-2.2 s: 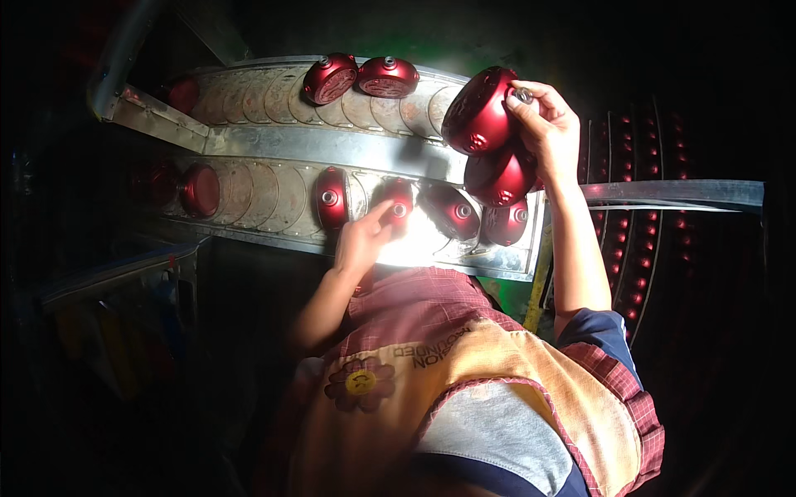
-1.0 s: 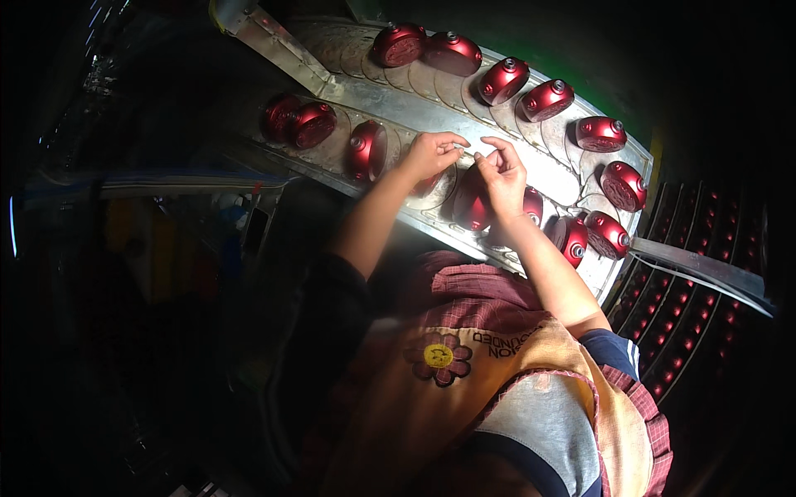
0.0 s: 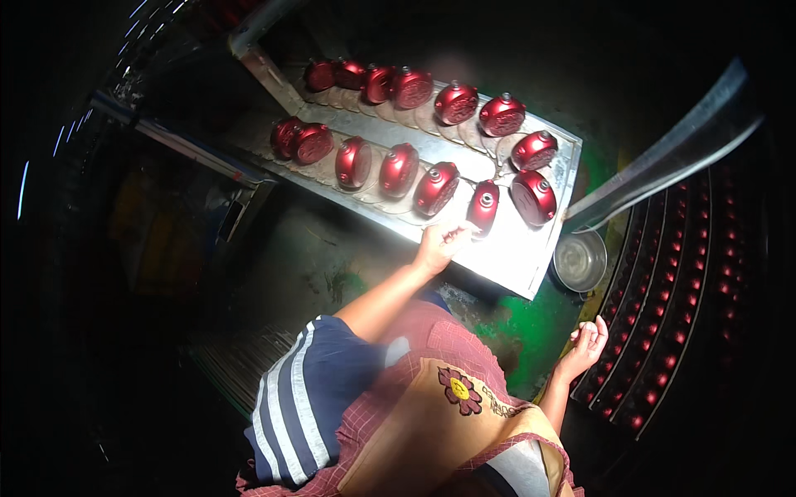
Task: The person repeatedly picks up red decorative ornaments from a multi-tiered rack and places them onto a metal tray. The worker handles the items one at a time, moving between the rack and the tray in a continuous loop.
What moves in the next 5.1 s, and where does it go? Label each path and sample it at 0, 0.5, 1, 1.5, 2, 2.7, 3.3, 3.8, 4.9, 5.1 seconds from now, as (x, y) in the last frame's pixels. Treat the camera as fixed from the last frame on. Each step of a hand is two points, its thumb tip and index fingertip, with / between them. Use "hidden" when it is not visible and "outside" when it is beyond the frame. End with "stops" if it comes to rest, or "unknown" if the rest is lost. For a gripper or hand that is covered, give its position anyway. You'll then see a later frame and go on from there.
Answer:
round red bottle ornament: hidden hidden hidden (724, 386) (724, 379) (713, 391) (701, 336) (711, 332) (646, 220) (636, 208)
round red bottle ornament: hidden hidden (730, 401) (730, 401) (723, 410) (714, 416) (701, 362) stops
round red bottle ornament: hidden hidden hidden hidden hidden (695, 454) (685, 401) stops
round red bottle ornament: hidden hidden hidden hidden hidden hidden (678, 430) (691, 426) (697, 299) (682, 258)
left hand: (467, 236)/(474, 233) (598, 358)/(599, 358) (730, 383)/(737, 382) (729, 401)/(730, 402) (721, 405)/(724, 405) (713, 404)/(717, 406) (704, 357)/(706, 358) (722, 342)/(727, 340) (630, 213)/(638, 223) (629, 202)/(642, 212)
right hand: (585, 322)/(594, 313) (601, 425)/(608, 424) (619, 448)/(620, 449) (622, 470)/(622, 472) (701, 444)/(707, 443) (684, 458)/(687, 459) (690, 400)/(695, 398) (695, 409)/(702, 409) (698, 307)/(705, 291) (691, 264)/(691, 246)

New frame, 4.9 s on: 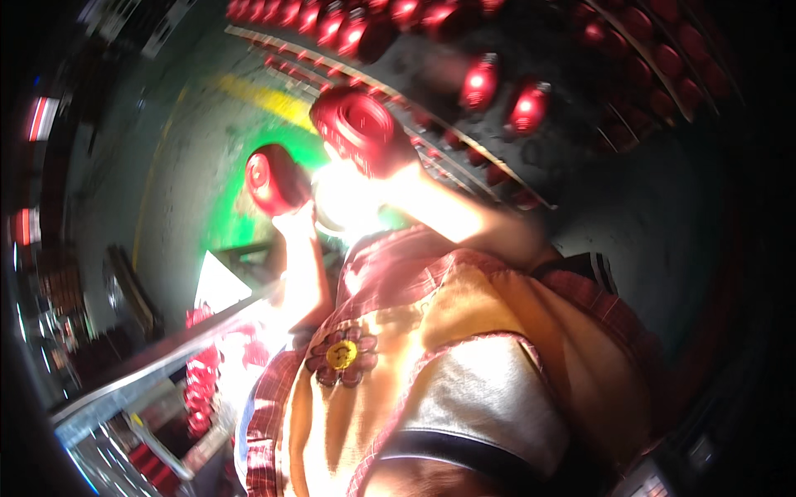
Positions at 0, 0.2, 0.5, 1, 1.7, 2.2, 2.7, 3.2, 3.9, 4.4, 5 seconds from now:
round red bottle ornament: (276, 180) (264, 192) (260, 196) (321, 128) (432, 60) (432, 60) (432, 60) (432, 60) (432, 60) (434, 75) (455, 79)
round red bottle ornament: (479, 84) (479, 84) (479, 84) (479, 84) (479, 84) (552, 130) (333, 134) (509, 157) (551, 122) stops
round red bottle ornament: (529, 109) (529, 109) (529, 109) (529, 109) (529, 109) (529, 109) (529, 109) (529, 109) (529, 109) (585, 107) (593, 176)
round red bottle ornament: (361, 128) (313, 137) (297, 149) (676, 109) (491, 78) (436, 115) (283, 197) (316, 187) (473, 114) (473, 114) (476, 128)
left hand: (265, 210)/(281, 187) (256, 205)/(270, 179) (254, 206)/(266, 182) (296, 127)/(294, 101) (479, 96)/(484, 63) (423, 114)/(409, 78) (266, 208)/(288, 181) (277, 180)/(298, 156) (468, 78)/(472, 55) (461, 51)/(465, 41) (479, 116)/(506, 87)
right hand: (371, 130)/(348, 113) (319, 125)/(292, 128) (310, 132)/(276, 144) (694, 117)/(697, 96) (541, 109)/(555, 74) (577, 130)/(575, 94) (334, 129)/(313, 125) (540, 133)/(526, 106) (590, 112)/(602, 89) (583, 70)/(581, 59) (558, 135)/(554, 101)

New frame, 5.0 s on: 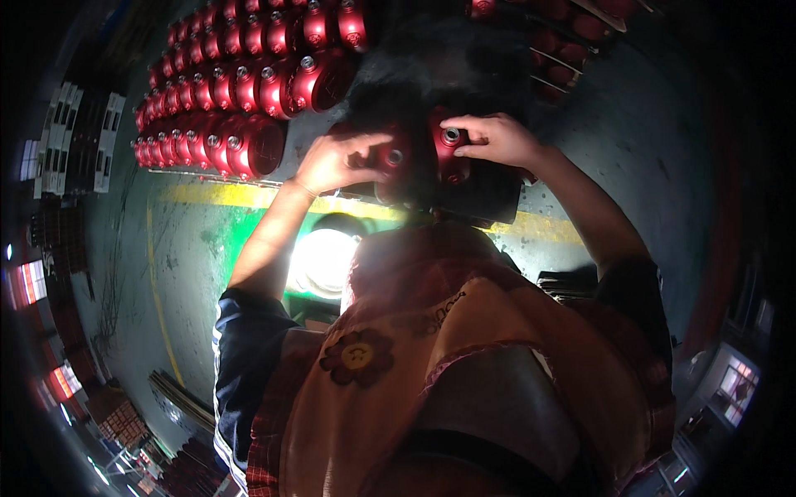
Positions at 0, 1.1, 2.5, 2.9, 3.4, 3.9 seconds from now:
round red bottle ornament: (342, 155) hidden (302, 483) (289, 481) (281, 488) (281, 488)
round red bottle ornament: (450, 147) (446, 334) (274, 482) (264, 454) (269, 452) (272, 466)
round red bottle ornament: (522, 162) (498, 280) (309, 431) (297, 403) hidden hidden
round red bottle ornament: (394, 168) (371, 338) (286, 453) (286, 446) stops
left hand: (377, 181)/(388, 140) (374, 391)/(367, 382) (282, 481)/(277, 479) (274, 484)/(271, 482) outside (281, 447)/(268, 453)
right hand: (463, 153)/(445, 120) (465, 336)/(457, 327) (270, 484)/(263, 482) (262, 455)/(257, 452) (267, 455)/(259, 447) (260, 464)/(251, 463)

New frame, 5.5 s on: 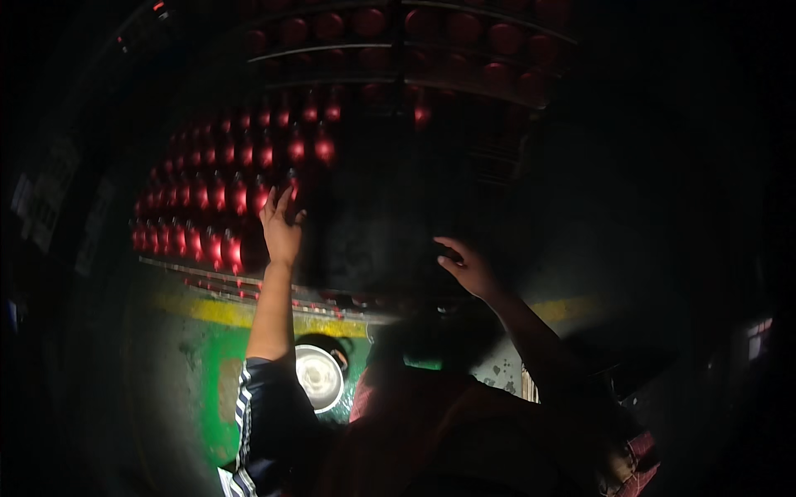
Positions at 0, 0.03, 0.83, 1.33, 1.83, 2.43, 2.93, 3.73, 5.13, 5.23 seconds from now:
round red bottle ornament: (422, 112) (422, 112) (422, 112) (422, 112) (422, 112) (422, 112) (422, 112) (422, 125) (206, 384) (218, 379)
round red bottle ornament: (291, 189) (291, 189) (304, 206) (263, 350) (244, 426) (236, 404) (300, 263) stops
round red bottle ornament: (323, 145) (323, 145) (336, 148) (340, 250) (223, 375) (278, 321) (357, 225) (361, 233) stops
round red bottle ornament: hidden hidden (272, 209) (272, 209) (272, 209) (272, 209) (272, 209) (267, 210) (226, 415) (227, 415)
left hand: (301, 222)/(290, 197) (301, 206)/(290, 180) (320, 218)/(325, 189) (240, 370)/(241, 344) (245, 422)/(247, 396) (219, 384)/(224, 368) (316, 277)/(309, 255) (276, 216)/(276, 194) (226, 417)/(227, 401) (226, 417)/(230, 401)
right hand: (441, 268)/(438, 247) (428, 249)/(424, 228) (336, 159)/(335, 139) (354, 225)/(335, 230) (281, 392)/(265, 379) (278, 291)/(265, 287) (354, 247)/(342, 224) (426, 127)/(429, 104) (214, 359)/(195, 386) (229, 355)/(211, 381)

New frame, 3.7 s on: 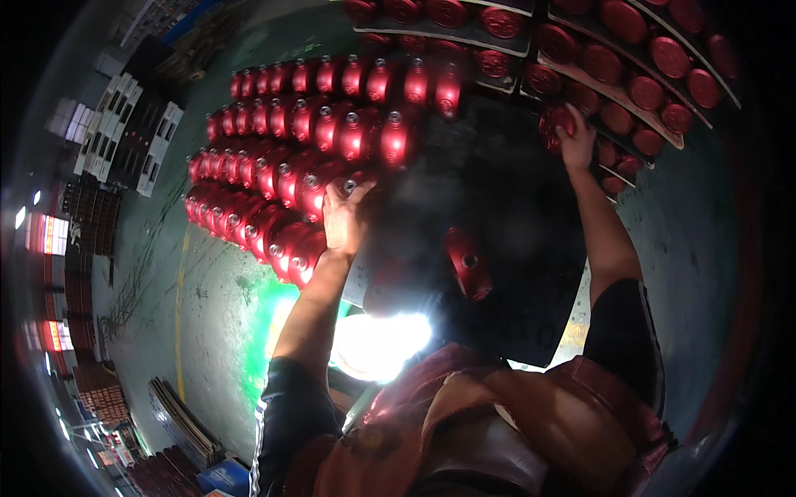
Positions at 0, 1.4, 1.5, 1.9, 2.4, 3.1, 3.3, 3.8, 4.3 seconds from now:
round red bottle ornament: (557, 127) (267, 382) (280, 377) (519, 360) (430, 311) (435, 320) (436, 319) (439, 316) (443, 314)
round red bottle ornament: (388, 280) (388, 280) (388, 280) (388, 280) (388, 280) (388, 280) (388, 280) (468, 259) (471, 262)
round red bottle ornament: (469, 263) (469, 263) (469, 263) (469, 263) (538, 300) (533, 295) (533, 290) (534, 279) (535, 284)
round red bottle ornament: (357, 195) (276, 381) (278, 382) (299, 369) (386, 289) (386, 289) (386, 289) (386, 289) (387, 295)
left hand: (368, 209)/(371, 183) (275, 383)/(281, 371) (276, 384)/(284, 372) (267, 369)/(278, 349) (442, 329)/(441, 309) (437, 327)/(436, 312) (448, 313)/(445, 304) (434, 309)/(434, 292) (428, 307)/(441, 280)
right hand: (559, 129)/(569, 104) (278, 358)/(254, 379) (294, 357)/(272, 373) (550, 363)/(558, 326) (523, 317)/(532, 297) (517, 278)/(518, 266) (507, 256)/(504, 233) (478, 264)/(464, 242) (482, 260)/(475, 241)

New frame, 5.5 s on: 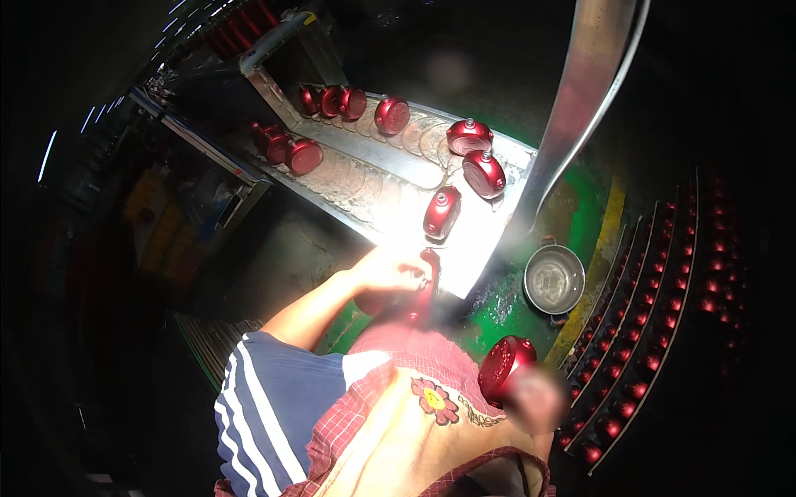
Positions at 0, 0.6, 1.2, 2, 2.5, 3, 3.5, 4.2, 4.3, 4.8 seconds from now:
round red bottle ornament: (420, 286) (348, 176) (379, 191) hidden hidden hidden hidden hidden hidden hidden
round red bottle ornament: (506, 370) (377, 187) (371, 186) (371, 186) (371, 186) (371, 186) (371, 186) hidden hidden hidden
round red bottle ornament: hidden (370, 212) (414, 209) (407, 202) (407, 202) (407, 202) (407, 202) hidden hidden hidden
round red bottle ornament: (376, 296) (354, 240) (341, 203) (352, 96) (357, 101) (357, 101) (357, 101) hidden hidden hidden
left hand: (418, 287)/(427, 280) (347, 185)/(356, 178) (380, 196)/(387, 191) (380, 86)/(385, 85) (368, 108)/(374, 101) (371, 201)/(373, 189) (365, 181)/(362, 168) (420, 231)/(419, 221) (480, 297)/(484, 296) (660, 354)/(668, 351)
right hand: (514, 389)/(523, 378) (390, 206)/(394, 196) (425, 206)/(428, 194) (527, 292)/(542, 285) (437, 266)/(458, 240) (469, 261)/(475, 250) (503, 293)/(526, 284) (561, 411)/(574, 408) (572, 417)/(584, 414) (640, 435)/(649, 433)

